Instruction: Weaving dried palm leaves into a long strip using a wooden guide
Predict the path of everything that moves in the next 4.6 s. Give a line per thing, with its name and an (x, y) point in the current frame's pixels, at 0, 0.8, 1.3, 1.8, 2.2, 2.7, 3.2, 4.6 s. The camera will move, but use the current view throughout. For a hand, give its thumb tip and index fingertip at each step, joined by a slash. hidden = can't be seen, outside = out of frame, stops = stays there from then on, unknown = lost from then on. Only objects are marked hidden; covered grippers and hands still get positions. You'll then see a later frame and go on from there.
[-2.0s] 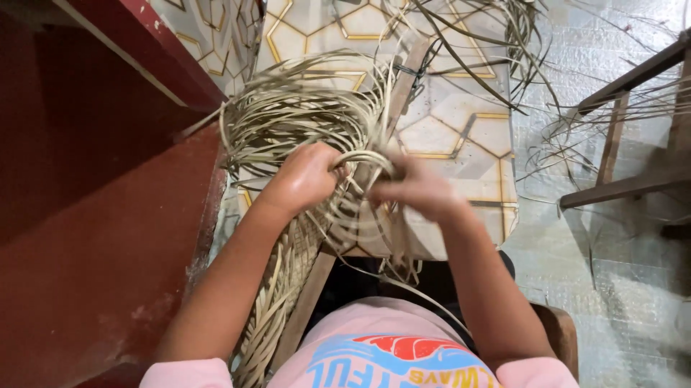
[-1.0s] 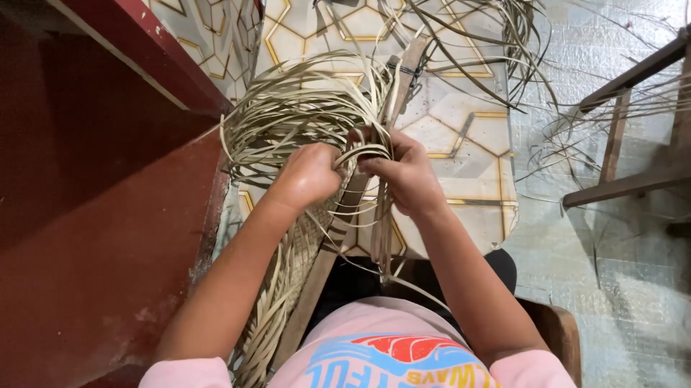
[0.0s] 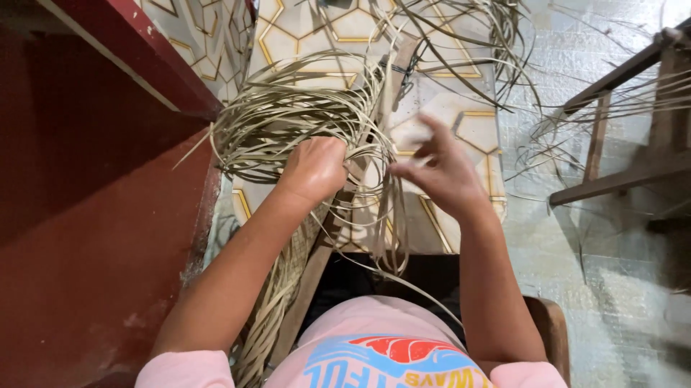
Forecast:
woven palm leaf strip with loose strands: (313, 134) (321, 159) (318, 172) (330, 157) (336, 140) (333, 147) (337, 148) (324, 121)
left hand: (337, 168)/(334, 179) (294, 64)/(302, 70) outside (342, 7)/outside (390, 204)/(405, 179) (369, 202)/(369, 207) (381, 235)/(394, 212) (362, 167)/(370, 129)
right hand: (390, 170)/(414, 123) (431, 217)/(407, 213) (414, 76)/(416, 77) (456, 171)/(447, 167) (479, 195)/(473, 195) outside (417, 221)/(415, 185) outside

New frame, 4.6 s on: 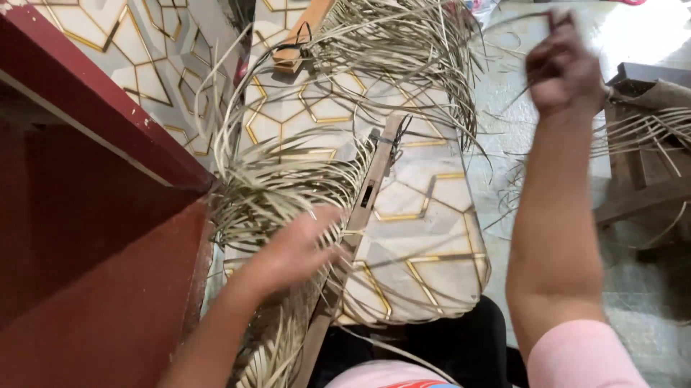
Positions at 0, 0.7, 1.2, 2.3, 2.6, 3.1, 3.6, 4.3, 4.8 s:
woven palm leaf strip with loose strands: (308, 205) (328, 233) (308, 227) (293, 245) (293, 255) (296, 262) (283, 250) (272, 290) (298, 222)
left hand: (345, 248)/(350, 210) (328, 229)/(335, 204) (340, 257)/(357, 228) (290, 275)/(302, 266) (280, 300)/(275, 302) (355, 323)/(375, 306) (344, 287)/(344, 280) (343, 277)/(342, 279) (314, 258)/(314, 255)
right hand: (542, 40)/(556, 23) (581, 175)/(613, 161) (383, 236)/(378, 225) (329, 252)/(323, 219) (329, 247)/(323, 220) (336, 235)/(323, 233) (317, 236)/(312, 217) (315, 320)/(312, 317) (332, 251)/(333, 247)

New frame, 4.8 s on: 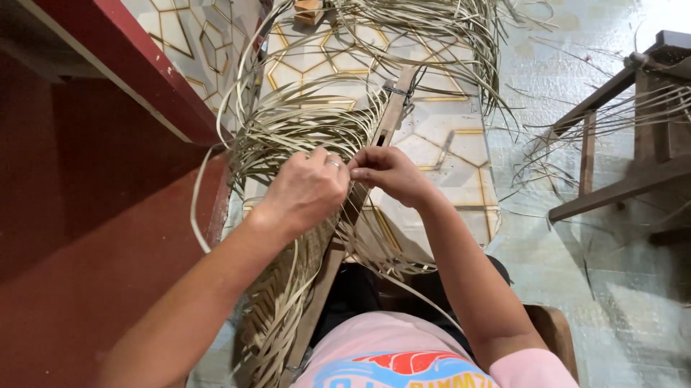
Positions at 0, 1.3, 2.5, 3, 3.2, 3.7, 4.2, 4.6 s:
woven palm leaf strip with loose strands: (318, 145) (308, 160) (312, 176) (312, 177) (315, 176) (318, 185) (324, 173) (320, 169)
left hand: (332, 180)/(331, 179) (340, 191)/(338, 197) (323, 197)/(322, 207) (321, 198)/(327, 201) (329, 198)/(332, 201) (303, 196)/(309, 195) (323, 194)/(319, 196) (329, 196)/(324, 188)
right hand: (349, 177)/(350, 174) (342, 169)/(333, 146) (339, 190)/(340, 180) (334, 202)/(337, 197) (344, 226)/(349, 215) (336, 219)/(350, 208) (331, 211)/(335, 210) (371, 143)/(379, 145)

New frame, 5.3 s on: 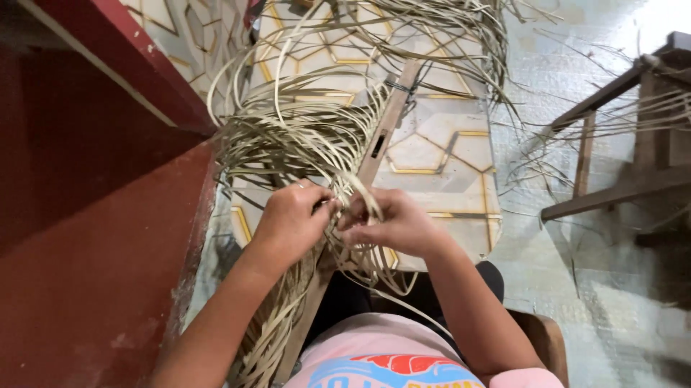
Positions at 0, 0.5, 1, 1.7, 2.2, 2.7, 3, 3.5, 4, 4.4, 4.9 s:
woven palm leaf strip with loose strands: (318, 172) (320, 173) (310, 161) (319, 165) (319, 160) (315, 161) (321, 159) (323, 167) (319, 164) (322, 163) (322, 159)
left hand: (331, 202)/(331, 197) (334, 204)/(334, 205) (336, 200)/(330, 202) (339, 196)/(334, 201) (336, 197)/(336, 202) (333, 210)/(333, 214) (346, 201)/(339, 208) (342, 213)/(339, 216) (346, 202)/(336, 205) (348, 203)/(332, 208) (341, 194)/(340, 196)
right hand: (341, 241)/(347, 221) (345, 217)/(347, 209) (344, 180)/(346, 168) (366, 200)/(377, 200) (384, 149)/(389, 138) (346, 174)/(349, 166) (365, 219)/(378, 201) (352, 192)/(356, 190) (347, 185)/(352, 182) (350, 225)/(360, 214) (355, 196)/(355, 189)

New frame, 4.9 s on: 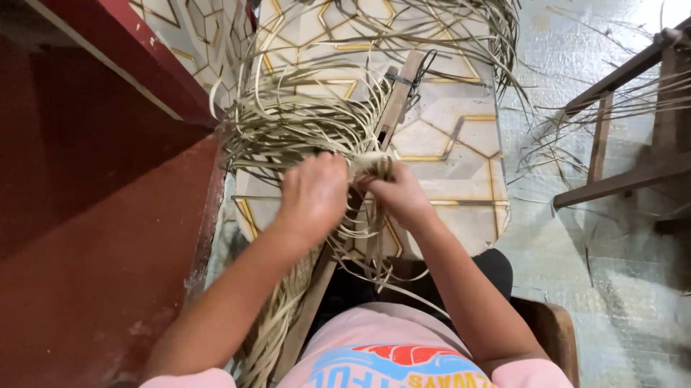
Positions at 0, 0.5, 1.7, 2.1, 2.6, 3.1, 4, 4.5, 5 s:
woven palm leaf strip with loose strands: (318, 149) (317, 142) (322, 146) (325, 133) (324, 137) (322, 138) (332, 177) (306, 171) (310, 175)
left hand: (338, 183)/(338, 186) (344, 184)/(341, 184) (352, 183)/(354, 185) (349, 173)/(347, 176) (342, 175)/(335, 180) (350, 175)/(343, 185) unknown
right hand: (353, 185)/(353, 179) (352, 176)/(353, 170) (360, 165)/(365, 164) (362, 182)/(364, 169) (369, 155)/(371, 135) (419, 176)/(459, 133) (489, 223)/(480, 198) (486, 249)/(477, 209) (350, 176)/(335, 135)

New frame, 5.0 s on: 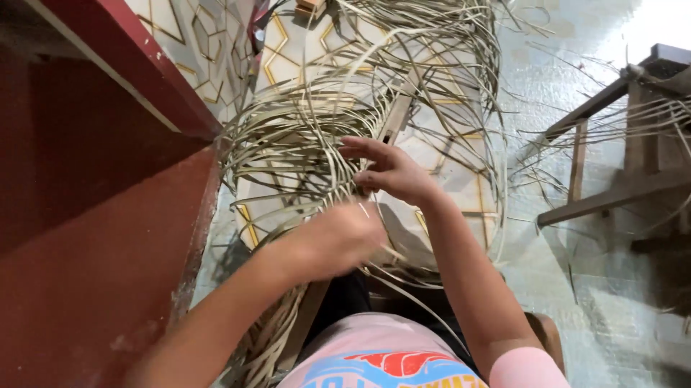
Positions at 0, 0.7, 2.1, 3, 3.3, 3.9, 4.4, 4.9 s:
woven palm leaf strip with loose strands: (318, 178) (321, 178) (312, 173) (316, 154) (321, 158) (324, 176) (324, 180) (328, 187)
left hand: (378, 241)/(371, 233) (307, 208)/(301, 214) (361, 214)/(383, 201) (332, 189)/(334, 184) (332, 191)/(339, 195) (317, 195)/(322, 190) (295, 185)/(313, 189) (312, 192)/(317, 182)
right hand: (356, 180)/(343, 142) (345, 177)/(339, 144) (400, 167)/(413, 171) (349, 183)/(350, 176) (346, 161)/(339, 139) (353, 183)/(356, 176) (345, 184)/(354, 184) (352, 200)/(359, 208)

